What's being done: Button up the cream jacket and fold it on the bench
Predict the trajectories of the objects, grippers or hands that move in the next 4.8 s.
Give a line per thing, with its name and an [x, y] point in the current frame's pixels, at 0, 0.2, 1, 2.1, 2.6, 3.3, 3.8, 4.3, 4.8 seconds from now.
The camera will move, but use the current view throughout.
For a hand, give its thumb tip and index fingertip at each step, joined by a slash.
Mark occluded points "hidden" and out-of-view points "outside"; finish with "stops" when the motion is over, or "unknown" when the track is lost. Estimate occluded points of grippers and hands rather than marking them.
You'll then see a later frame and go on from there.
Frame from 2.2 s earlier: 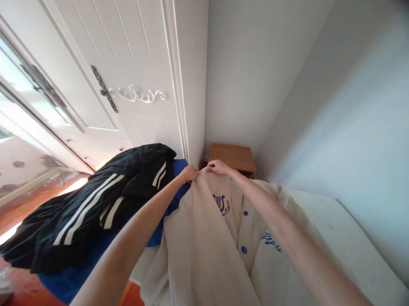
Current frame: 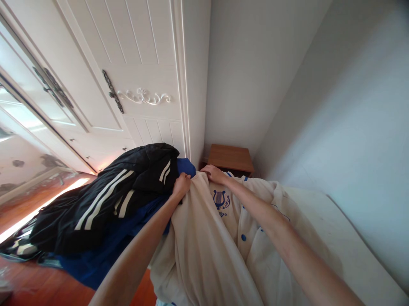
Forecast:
cream jacket with blue trim: [234, 233] [233, 234] [233, 236] [232, 241] [231, 254] [235, 254] [239, 243] [240, 245] [256, 247]
left hand: [190, 177]/[189, 179] [197, 187]/[191, 183] [184, 211]/[178, 199] [172, 218]/[170, 223] [171, 251]/[165, 243] [157, 248]/[157, 264] [204, 226]/[201, 220] [276, 209]/[268, 194] [288, 209]/[281, 200]
right hand: [208, 177]/[201, 174] [204, 173]/[201, 173] [204, 169]/[205, 169] [202, 166]/[205, 169] unknown

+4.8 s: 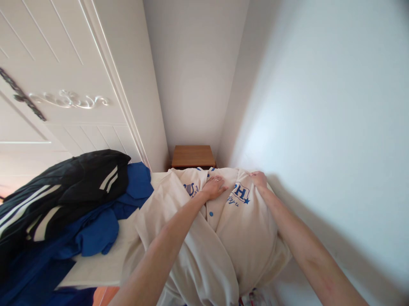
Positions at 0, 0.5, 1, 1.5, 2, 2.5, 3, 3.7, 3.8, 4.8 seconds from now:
cream jacket with blue trim: [210, 228] [225, 226] [224, 228] [219, 226] [217, 227] [218, 236] [215, 238] [207, 232] [206, 231] [204, 229]
left hand: [227, 188]/[225, 183] [172, 200]/[172, 190] [156, 234]/[156, 224] [149, 229]/[148, 235] [133, 228]/[135, 227] [172, 200]/[167, 188] [172, 186]/[169, 186] [165, 174]/[162, 175] [166, 172]/[162, 173] [197, 192]/[196, 181]
right hand: [249, 175]/[249, 179] [245, 172]/[242, 170] [181, 178]/[174, 177] [180, 173]/[178, 173] [178, 172]/[174, 173] [212, 198]/[209, 186] [220, 237]/[213, 221] [205, 253]/[202, 224] [203, 248]/[200, 221] [197, 186]/[200, 176]

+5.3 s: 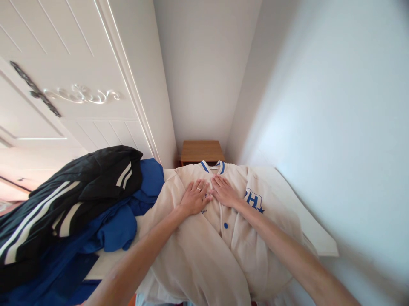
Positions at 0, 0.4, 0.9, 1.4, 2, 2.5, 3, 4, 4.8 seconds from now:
cream jacket with blue trim: [222, 231] [221, 235] [222, 232] [221, 231] [222, 232] [220, 220] [220, 220] [227, 239] [222, 238]
left hand: [211, 198]/[208, 184] [210, 201]/[208, 187] [194, 182]/[187, 173] [176, 173]/[175, 173] [173, 170]/[173, 171] [175, 161]/[175, 162] [181, 161]/[177, 164] [229, 246]/[226, 219] outside/[157, 288]
right hand: [210, 190]/[212, 179] [210, 194]/[211, 182] [206, 179]/[209, 171] [219, 172]/[219, 163] [248, 172]/[251, 173] [245, 162]/[247, 162] [242, 159]/[243, 160] [230, 213]/[225, 201] unknown

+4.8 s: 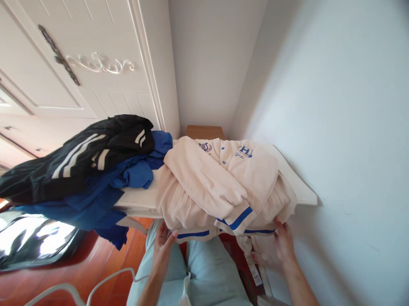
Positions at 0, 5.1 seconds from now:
cream jacket with blue trim: [222, 189] [222, 217]
left hand: [175, 229]/[169, 221] [155, 296]/[165, 293]

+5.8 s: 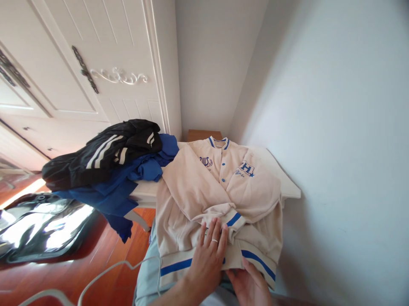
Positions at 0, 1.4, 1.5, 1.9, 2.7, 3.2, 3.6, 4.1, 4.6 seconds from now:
cream jacket with blue trim: [220, 208] [217, 190] [217, 186] [226, 172] [226, 153] [217, 163] [218, 166] [222, 172] [219, 175]
right hand: [242, 260]/[236, 241] [240, 205]/[237, 205] [243, 197]/[238, 198] [247, 162]/[240, 165] [239, 130]/[234, 132] [225, 141]/[221, 143] [229, 144]/[225, 147] [235, 155]/[229, 158] [233, 151]/[229, 154]

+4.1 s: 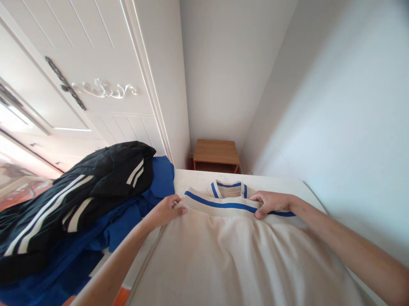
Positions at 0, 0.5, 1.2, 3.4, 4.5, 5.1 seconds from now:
cream jacket with blue trim: [234, 253] [230, 247] [237, 242] [235, 230] [236, 225] [234, 220]
left hand: [187, 210]/[183, 209] [188, 193]/[183, 197] [189, 201]/[184, 191] [196, 182]/[192, 183] [187, 176]/[187, 180] [183, 175]/[182, 178]
right hand: [259, 220]/[247, 214] [255, 203]/[248, 200] [258, 196]/[252, 191] [284, 190]/[285, 194] [283, 180]/[283, 181] [277, 178]/[282, 178]

